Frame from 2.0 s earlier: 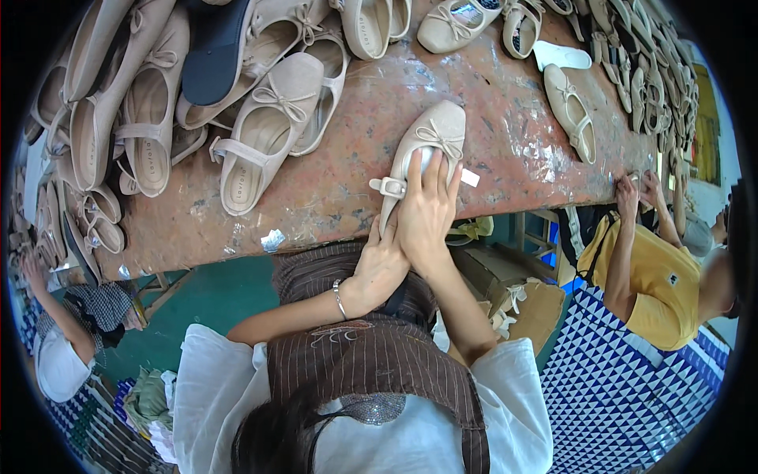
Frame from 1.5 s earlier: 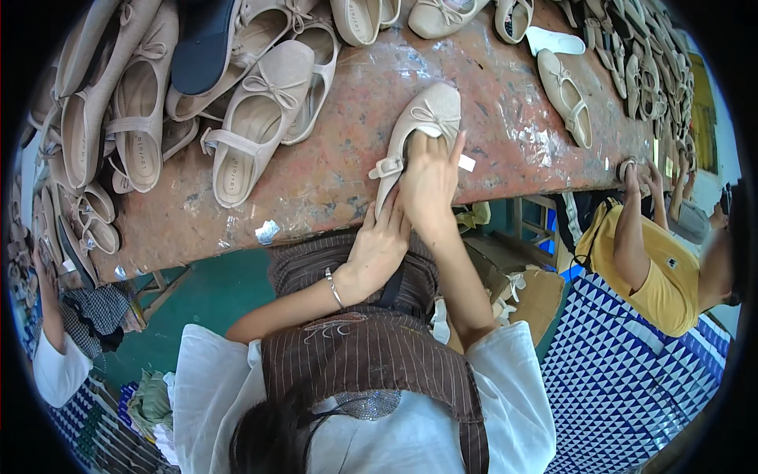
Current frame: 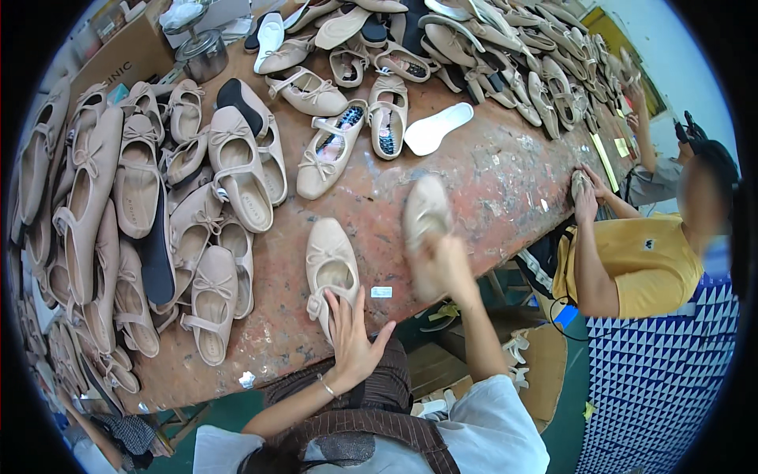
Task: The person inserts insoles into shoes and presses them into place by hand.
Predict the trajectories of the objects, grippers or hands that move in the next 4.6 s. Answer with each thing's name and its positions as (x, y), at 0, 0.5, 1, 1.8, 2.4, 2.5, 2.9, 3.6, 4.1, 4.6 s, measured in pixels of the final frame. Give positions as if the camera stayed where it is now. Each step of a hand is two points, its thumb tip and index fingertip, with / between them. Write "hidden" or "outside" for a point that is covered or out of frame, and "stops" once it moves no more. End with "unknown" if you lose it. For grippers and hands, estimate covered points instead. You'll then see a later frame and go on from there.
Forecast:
beige bow flat shoe: (333, 275) (265, 292) (50, 337) hidden hidden hidden hidden hidden hidden hidden
beige bow flat shoe: (426, 235) (305, 343) (61, 351) hidden hidden hidden hidden hidden hidden hidden
beige bow flat shoe: (387, 115) (387, 115) (387, 115) (387, 115) (328, 314) (320, 332) (328, 327) (342, 322) stops
beige and white insole: (438, 128) (439, 129) (432, 132) (358, 239) (385, 315) (354, 308) (335, 336) (302, 342) (296, 340) (295, 341)
left hand: (392, 325)/(358, 285) (239, 360)/(242, 346) (56, 350)/(53, 348) (216, 363)/(199, 342) (305, 350)/(303, 349) (300, 364)/(298, 360) (279, 358)/(251, 338) (277, 339)/(261, 333) (268, 342)/(264, 336) (260, 340)/(258, 333)
right hand: (424, 251)/(425, 248) (435, 131)/(454, 134) (437, 132)/(442, 132) (358, 236)/(350, 222) (394, 307)/(392, 275) (381, 321)/(377, 283) (347, 345)/(329, 338) (303, 342)/(297, 339) (315, 351)/(285, 350) (322, 352)/(298, 339)

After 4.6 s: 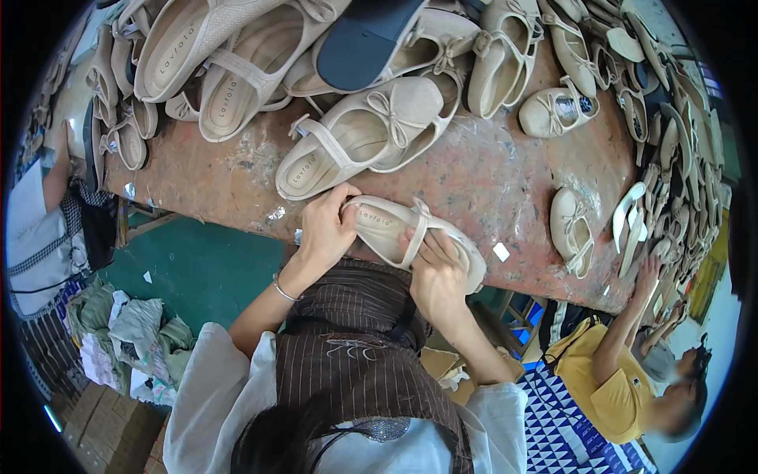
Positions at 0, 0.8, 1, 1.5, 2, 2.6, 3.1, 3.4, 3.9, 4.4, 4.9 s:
beige bow flat shoe: (415, 237) (446, 206) (448, 198) (455, 202) (454, 200) (438, 188) (447, 157) (448, 157) (32, 221) (116, 55) hidden
beige bow flat shoe: (571, 232) (571, 232) (571, 232) (571, 232) (571, 232) (571, 232) (571, 232) (563, 232) (35, 180) (119, 67) hidden
beige and white insole: (412, 239) (447, 248) (461, 219) (470, 215) (469, 213) (459, 209) (484, 181) (487, 177) hidden hidden hidden
beige and white insole: (624, 213) (624, 213) (624, 213) (624, 213) (624, 213) (624, 213) (624, 213) (628, 201) (605, 211) (585, 228) (551, 231)
left hand: (351, 201)/(355, 193) (416, 291)/(433, 262) (416, 283)/(431, 255) (422, 280)/(435, 252) (423, 275)/(437, 251) (453, 270)/(460, 224) (495, 248)/(477, 206) (487, 216)/(479, 204) (70, 236)/(73, 223) (123, 71)/(122, 67) (528, 59)/(562, 53)
right hand: (409, 261)/(396, 232) (442, 268)/(451, 256) (454, 228)/(468, 195) (457, 224)/(482, 202) (453, 217)/(476, 197) (532, 249)/(540, 228) (524, 247)/(524, 241) (610, 205)/(622, 210) (594, 217)/(595, 221) (596, 230)/(595, 215) (566, 221)/(549, 192)

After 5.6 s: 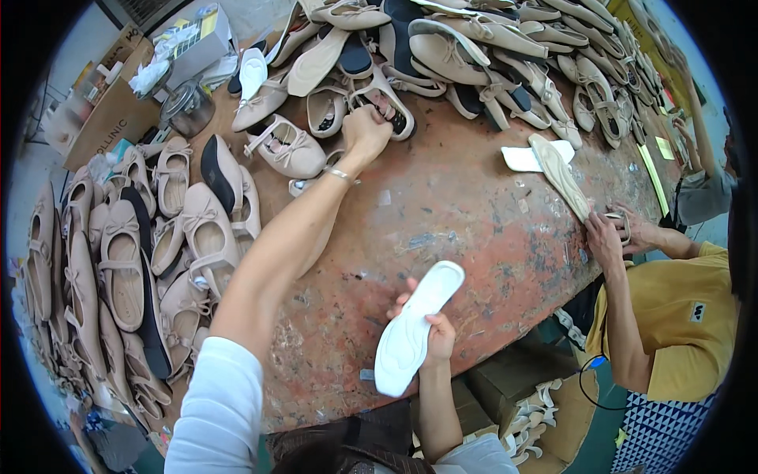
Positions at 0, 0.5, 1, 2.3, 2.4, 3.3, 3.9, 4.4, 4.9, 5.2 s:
beige bow flat shoe: (384, 104) (323, 396) (318, 398) (315, 393) (315, 392) (329, 358) (335, 357) (333, 354) (333, 348) (323, 357)
beige and white insole: (417, 327) (462, 367) (333, 403) (316, 394) (317, 393) (329, 365) (336, 366) (332, 360) (334, 351) (325, 359)
left hand: (387, 124)/(378, 126) (281, 385)/(274, 380) (293, 394)/(273, 374) (275, 374)/(273, 375) (277, 377)/(274, 379) (354, 412)/(348, 387) (364, 409)/(359, 385) (361, 405)/(356, 383) (356, 404)/(352, 380) (351, 406)/(336, 379)
right hand: (434, 318)/(409, 279) (488, 351)/(470, 318) (342, 402)/(329, 395) (327, 401)/(316, 389) (331, 396)/(320, 384) (340, 369)/(332, 344) (337, 380)/(336, 356) (338, 369)/(343, 336) (338, 351)/(340, 327) (339, 358)/(328, 348)

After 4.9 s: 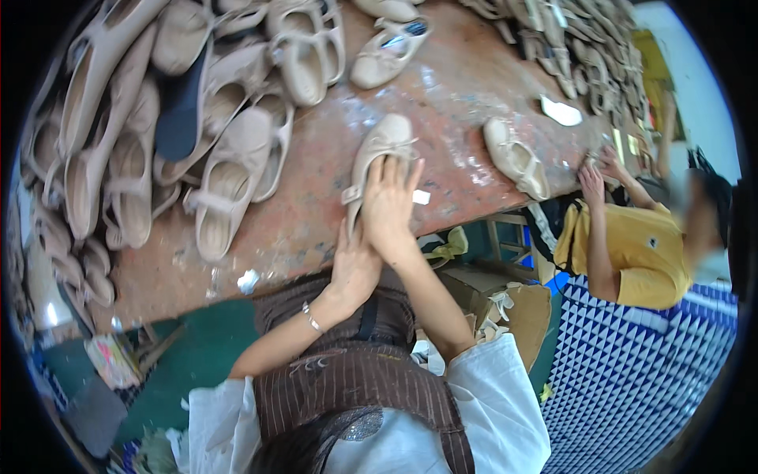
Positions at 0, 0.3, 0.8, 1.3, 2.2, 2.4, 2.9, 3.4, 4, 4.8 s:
beige bow flat shoe: (379, 169) (373, 170) (380, 162) (315, 158) hidden hidden hidden hidden hidden hidden
beige bow flat shoe: (515, 158) (515, 158) (466, 144) (389, 198) hidden hidden hidden hidden hidden hidden
beige bow flat shoe: hidden hidden hidden hidden (450, 67) (483, 142) stops
beige bow flat shoe: (390, 53) (390, 53) (390, 53) (390, 53) (390, 53) (390, 53) (391, 74) (445, 152) stops
beige bow flat shoe: hidden outside outside outside outside outside (377, 6) (411, 73) stops
beige bow flat shoe: hidden hidden outside outside outside outside outside outside (375, 86) (367, 195)
beige and white insole: (560, 111) (560, 111) (560, 111) (560, 111) (560, 111) (560, 111) (560, 111) (560, 111) (560, 111) (512, 198)
left hand: (376, 251)/(377, 221) (375, 249)/(371, 209) (437, 207)/(408, 149) (297, 216)/(306, 183) (31, 238)/(30, 232) (29, 244)/(36, 241) (84, 269)/(49, 277) (288, 251)/(275, 224) (274, 240)/(267, 215) (361, 233)/(366, 222)
right hand: (375, 180)/(383, 154) (385, 180)/(374, 168) (488, 187)/(482, 181) (469, 81)/(470, 72) (462, 95)/(469, 86) (462, 106)/(477, 90) (366, 35)/(374, 17) outside (509, 75)/(511, 64) (546, 152)/(525, 130)

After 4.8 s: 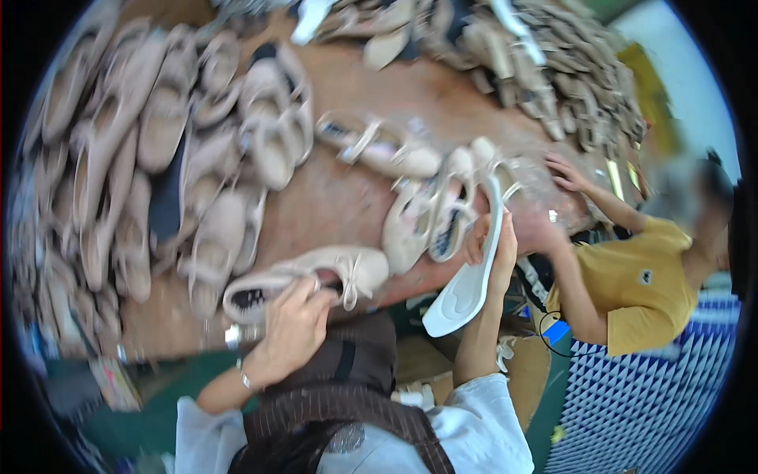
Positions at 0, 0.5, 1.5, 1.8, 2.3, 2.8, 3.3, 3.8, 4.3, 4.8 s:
beige bow flat shoe: (308, 282) (277, 301) (266, 298) (272, 297) (279, 288) (289, 265) (284, 262) (299, 252) (173, 326) hidden
beige and white insole: (474, 267) (367, 287) (304, 296) (303, 294) (298, 280) (312, 291) (305, 257) hidden hidden hidden
left hand: (324, 305)/(327, 296) (249, 319)/(228, 303) (258, 302)/(247, 296) (247, 300)/(247, 299) (257, 308)/(257, 313) (332, 330)/(325, 301) (331, 324)/(321, 295) (335, 323)/(330, 302) (233, 322)/(225, 310) (108, 194)/(99, 186)
right hand: (506, 217)/(486, 194) (361, 293)/(348, 261) (281, 315)/(274, 303) (287, 327)/(264, 310) (311, 284)/(299, 269) (315, 302)/(310, 288) (306, 267)/(304, 236) (324, 254)/(328, 242) (391, 240)/(379, 225) (514, 387)/(516, 379)

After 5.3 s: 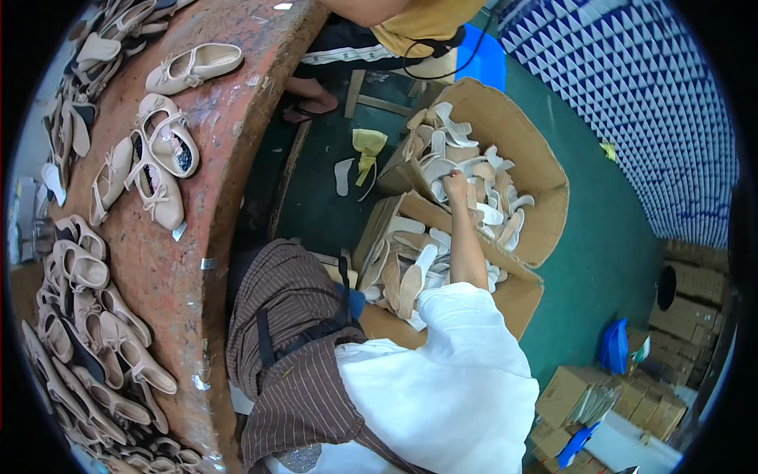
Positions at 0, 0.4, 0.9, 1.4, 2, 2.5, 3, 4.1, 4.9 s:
beige bow flat shoe: (168, 134) (168, 134) (168, 134) (168, 134) (168, 134) (149, 238) (145, 252) (122, 343) (122, 343)
beige bow flat shoe: (155, 184) (155, 184) (155, 184) (155, 184) (168, 174) (136, 239) stops
bunch of beige and white insoles: hidden (435, 129) (448, 138) (452, 155) (501, 109) (131, 65) (126, 158) stops
beige and white insole: hidden hidden hidden hidden hidden hidden hidden (127, 282) (182, 343)
left hand: (155, 372)/(141, 375) (150, 446)/(140, 452) unknown
right hand: (448, 179)/(452, 171) (433, 145)/(444, 124) (432, 147)/(435, 146) (464, 162)/(467, 158) (541, 143)/(543, 129) (160, 96)/(136, 81) (170, 138)/(156, 135) (144, 312)/(137, 294) (203, 351)/(165, 355)

